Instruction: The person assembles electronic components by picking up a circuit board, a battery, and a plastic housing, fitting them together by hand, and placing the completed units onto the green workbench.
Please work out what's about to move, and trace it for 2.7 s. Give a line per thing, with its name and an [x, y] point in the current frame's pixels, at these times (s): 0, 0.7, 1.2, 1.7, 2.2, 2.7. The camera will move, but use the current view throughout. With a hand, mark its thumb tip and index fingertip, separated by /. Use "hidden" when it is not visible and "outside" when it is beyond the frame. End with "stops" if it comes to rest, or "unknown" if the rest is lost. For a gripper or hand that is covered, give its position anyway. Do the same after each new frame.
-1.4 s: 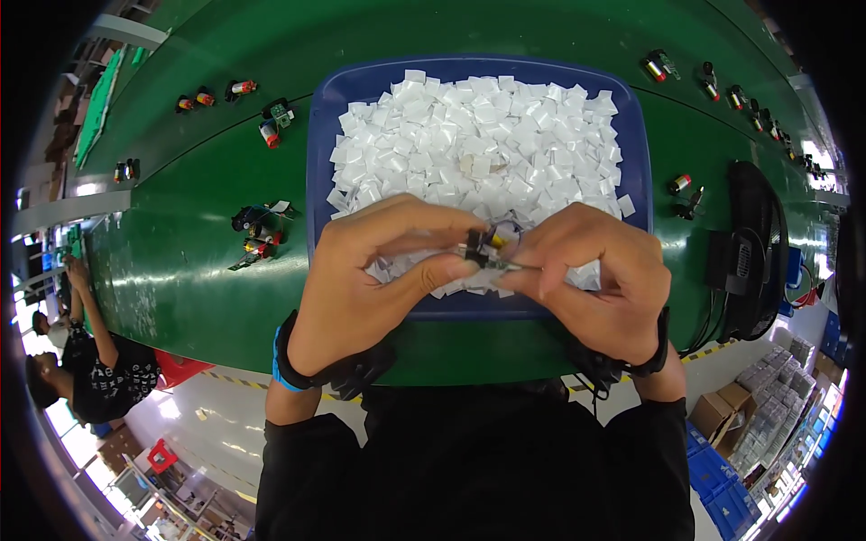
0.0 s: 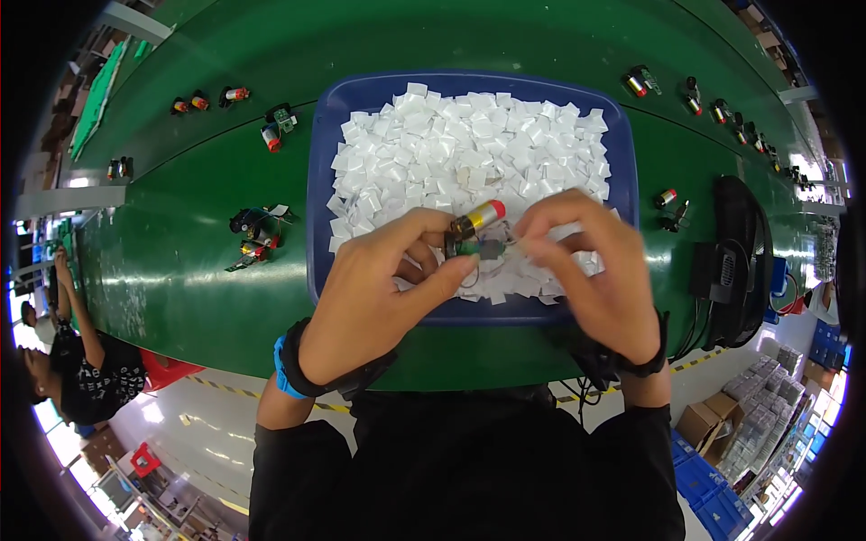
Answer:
circuit board and battery assembly: [476, 234] [479, 276] [476, 267] [475, 267] [480, 258] [486, 272]
left hand: [463, 272]/[455, 236] [446, 276]/[462, 261] [449, 257]/[476, 230] [470, 295]/[479, 249] [475, 289]/[473, 229] [473, 297]/[492, 247]
right hand: [530, 248]/[527, 223] [499, 288]/[499, 257] [502, 290]/[506, 286] [506, 273]/[502, 266] [500, 301]/[520, 263] [499, 296]/[504, 266]

